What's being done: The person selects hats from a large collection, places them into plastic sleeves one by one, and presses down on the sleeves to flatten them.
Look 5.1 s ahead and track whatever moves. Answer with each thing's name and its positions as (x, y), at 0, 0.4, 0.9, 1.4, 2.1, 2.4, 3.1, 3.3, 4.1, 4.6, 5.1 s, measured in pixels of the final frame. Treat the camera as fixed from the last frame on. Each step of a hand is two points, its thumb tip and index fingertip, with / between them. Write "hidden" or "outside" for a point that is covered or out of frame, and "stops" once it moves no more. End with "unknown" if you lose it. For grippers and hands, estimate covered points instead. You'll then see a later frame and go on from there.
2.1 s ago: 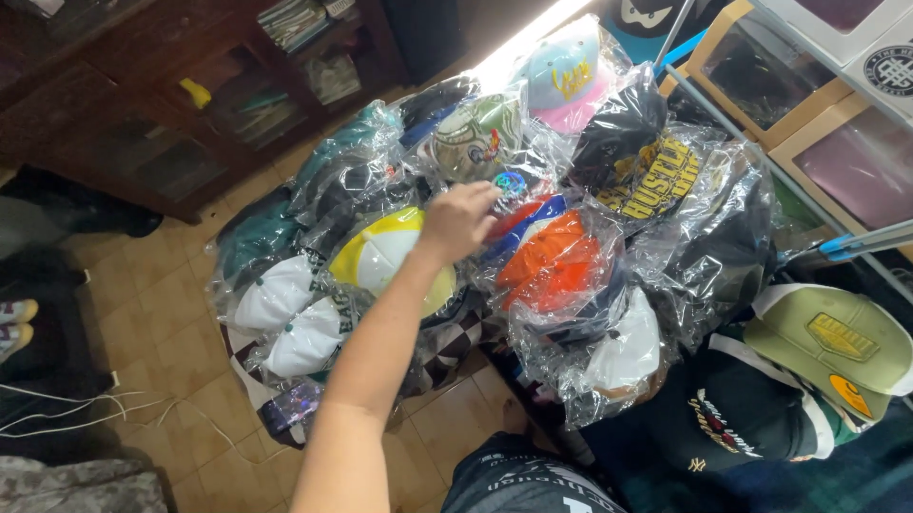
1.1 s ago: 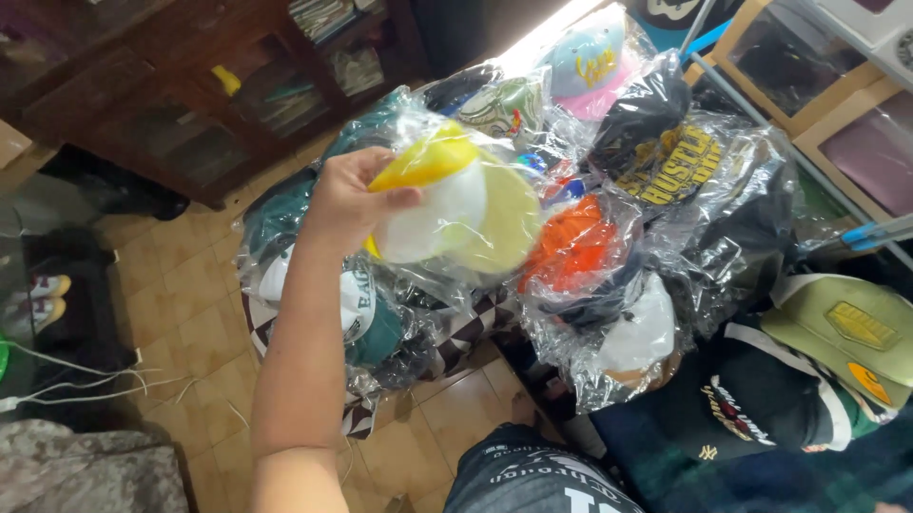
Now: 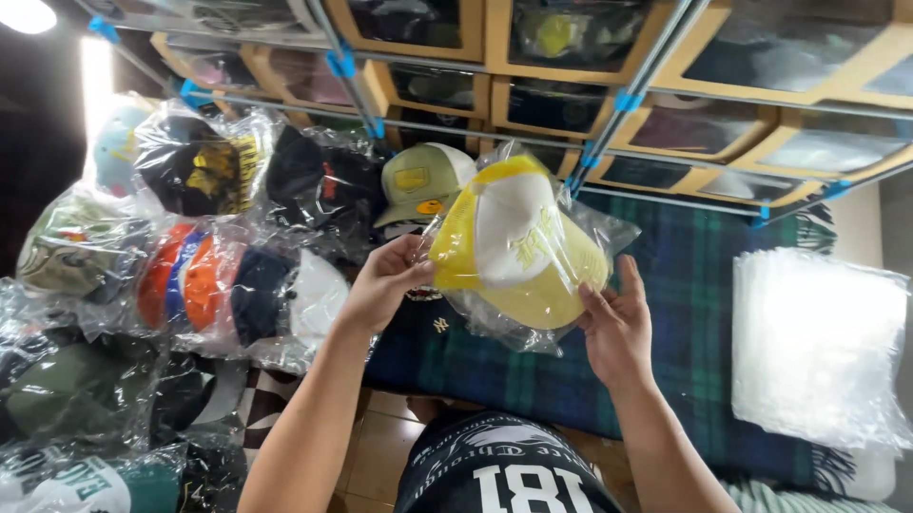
yellow and white trucker cap: (516, 242) (571, 290) (599, 304) (629, 322) (648, 330) (636, 318) (603, 352) (597, 359) (344, 265) (420, 187) (411, 187)
clear plastic sleeve: (521, 249) (577, 290) (600, 302) (558, 297) (584, 320) (582, 314) (534, 346) (528, 351) (617, 306) (612, 309) (615, 319)
left hand: (440, 264)/(441, 248) (476, 225)/(535, 223) (587, 328)/(594, 311) (440, 264)/(430, 244) (431, 282)/(436, 290) (422, 287)/(424, 298) (523, 363)/(547, 354) (548, 363)/(561, 338) (305, 266)/(295, 283) (424, 174)/(398, 146) (494, 285)/(488, 280)
right hand: (589, 289)/(623, 264) (626, 322)/(632, 346) (648, 329)/(646, 350) (690, 328)/(688, 347) (718, 347)/(721, 366) (700, 334)/(699, 351) (682, 355)/(666, 353) (664, 344)/(660, 360) (723, 338)/(721, 360) (715, 354)/(716, 364) (710, 367)/(722, 350)

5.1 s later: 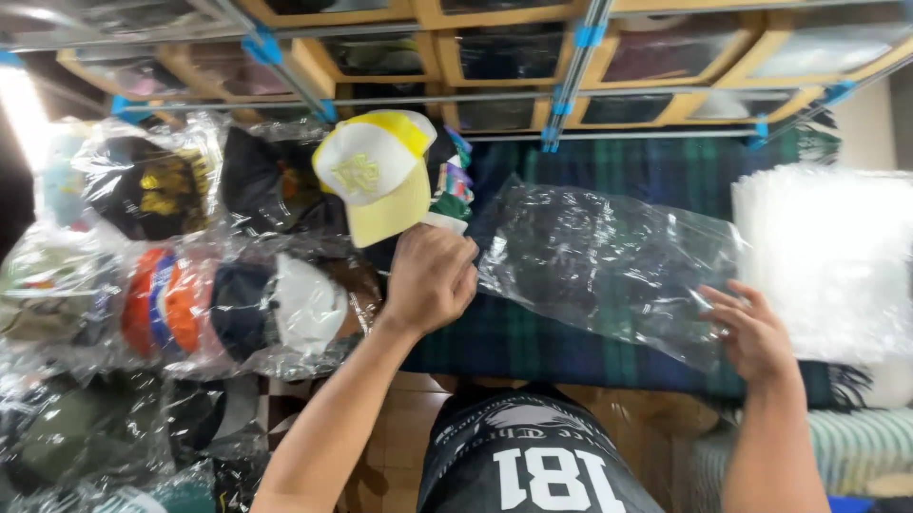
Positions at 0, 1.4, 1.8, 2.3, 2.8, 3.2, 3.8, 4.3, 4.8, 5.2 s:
clear plastic sleeve: (613, 271) (580, 265) (577, 272) (579, 272) (580, 270) (639, 289) (607, 279) (608, 277) (596, 284) (586, 314)
left hand: (473, 266)/(466, 262) (541, 362)/(502, 321) (516, 346)/(504, 334) (514, 362)/(485, 326) (533, 332)/(528, 302) (659, 163)/(578, 108) (556, 170)/(528, 142) (484, 244)/(482, 245) (473, 298)/(479, 307) (468, 344)/(460, 339)
right hand: (715, 307)/(727, 287) (669, 358)/(669, 363) (654, 340)/(652, 346) (646, 330)/(644, 332) (665, 311)/(661, 304) (707, 296)/(690, 294) (711, 277)/(719, 272) (608, 352)/(630, 304) (623, 345)/(654, 317) (646, 367)/(672, 326)

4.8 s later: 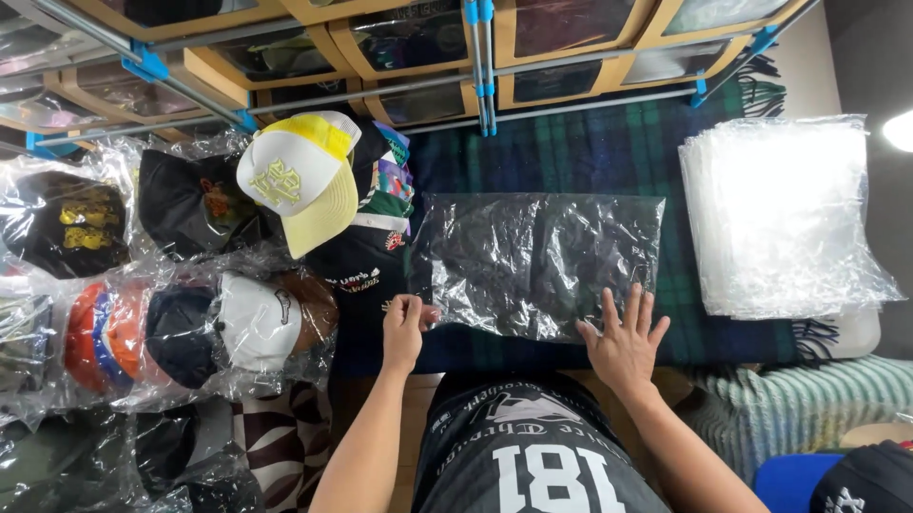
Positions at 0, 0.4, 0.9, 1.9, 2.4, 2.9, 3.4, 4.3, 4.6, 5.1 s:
clear plastic sleeve: (542, 266) (538, 298) (550, 309) (562, 301) (562, 281) (670, 170) (540, 278) (514, 316) (502, 321) (504, 278)
left hand: (417, 296)/(426, 305) (419, 343)/(414, 338) (435, 300)/(423, 280) (494, 315)/(478, 245) (512, 373)/(514, 324) (506, 264)/(460, 219) (449, 312)/(409, 291) (452, 391)/(462, 360) (453, 382)/(443, 375) (452, 330)/(437, 313)
right hand: (578, 325)/(607, 293) (607, 344)/(628, 299) (599, 359)/(598, 291) (612, 339)/(644, 302) (645, 331)/(692, 325) (713, 270)/(708, 283) (571, 413)/(571, 410) (598, 348)/(570, 337) (576, 363)/(571, 348) (574, 312)/(579, 318)

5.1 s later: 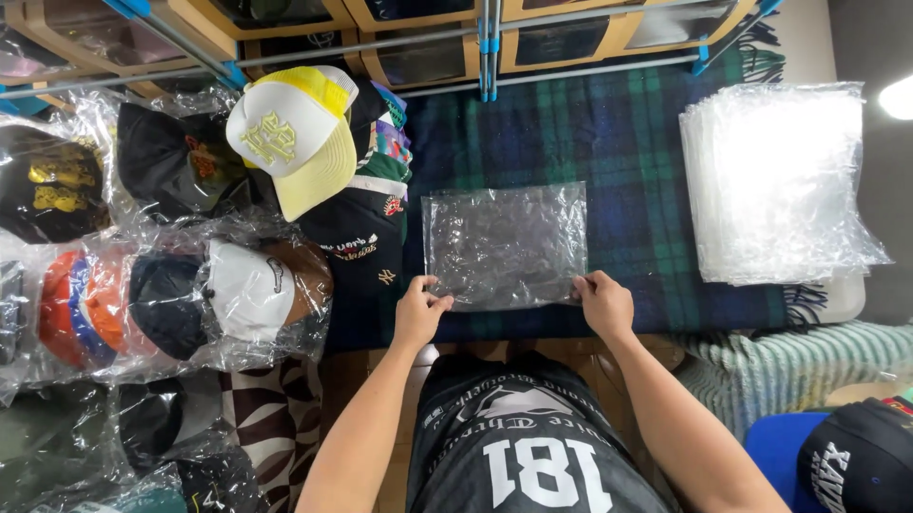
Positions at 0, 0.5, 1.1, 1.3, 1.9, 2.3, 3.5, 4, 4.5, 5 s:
left hand: (453, 298)/(437, 282) (469, 294)/(442, 260) (496, 303)/(476, 235) (500, 283)/(483, 225) (494, 255)/(475, 190) (493, 254)/(470, 187) (498, 288)/(493, 210) (519, 285)/(514, 207) (503, 272)/(493, 198) (488, 295)/(466, 239)
right hand: (574, 281)/(579, 287) (572, 278)/(593, 255) (516, 283)/(532, 238) (506, 260)/(526, 213) (506, 244)/(522, 189) (505, 237)/(526, 183) (505, 257)/(536, 199) (500, 257)/(523, 193) stops

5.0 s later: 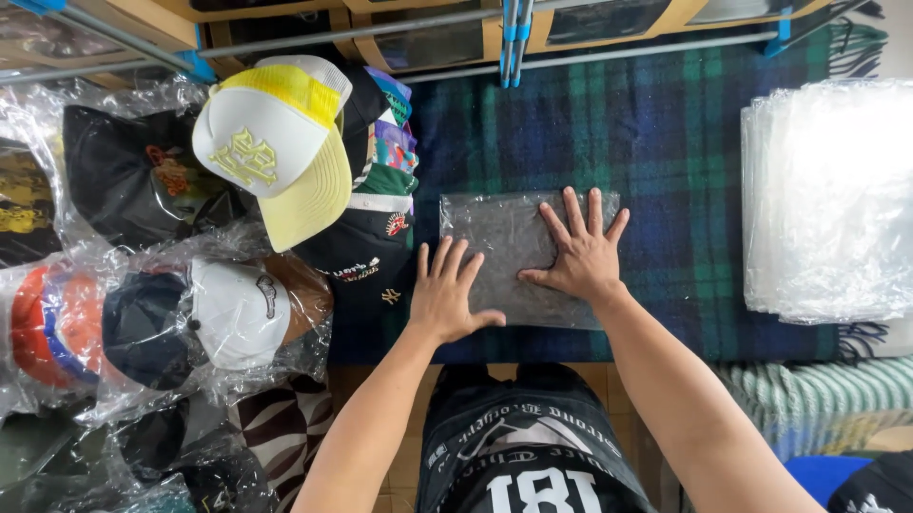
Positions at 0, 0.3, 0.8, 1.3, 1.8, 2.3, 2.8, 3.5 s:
clear plastic sleeve: (528, 259) (527, 258) (530, 253) (511, 289) (678, 240) (897, 203) (905, 204) outside
left hand: (504, 325)/(479, 255) (511, 285)/(486, 204) (503, 288)/(473, 231) (457, 305)/(436, 284) (434, 297)/(438, 294) (449, 291)/(447, 298) (455, 289)/(445, 297) (464, 302)/(446, 294)
right hand: (524, 281)/(543, 206) (523, 282)/(543, 206) (597, 234)/(654, 189) (566, 313)/(590, 315) (744, 318)/(767, 323) (868, 275)/(858, 284) (896, 276)/(903, 310) (779, 248)/(867, 200)

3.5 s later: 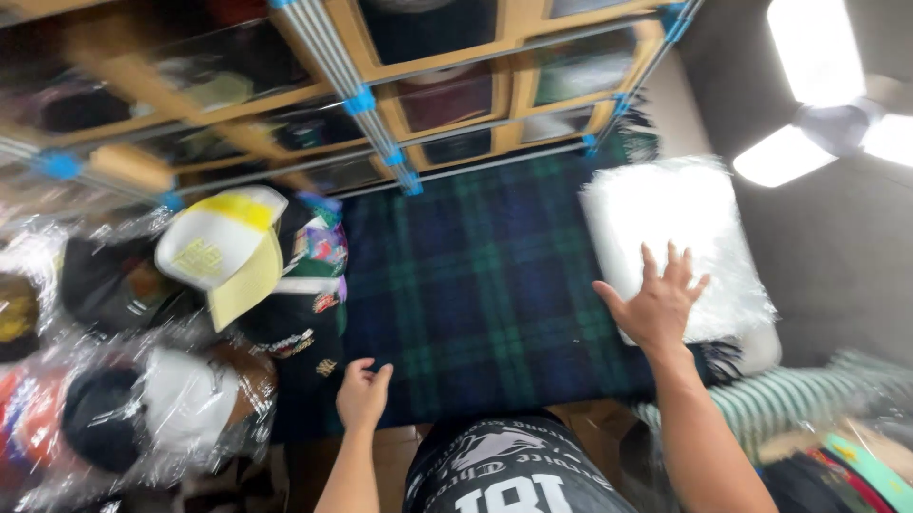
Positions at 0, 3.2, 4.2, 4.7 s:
bagged white cap with brown brim: (193, 403) (193, 403) (196, 373) (182, 362)
bagged navy cap: (104, 418) (104, 418) (139, 405) (130, 397)
left hand: (386, 367)/(373, 363) outside (179, 442)/(174, 426) (97, 441)/(51, 440)
right hand: (598, 286)/(644, 245) (449, 373)/(462, 311) (140, 431)/(193, 358) (104, 419)/(178, 357)

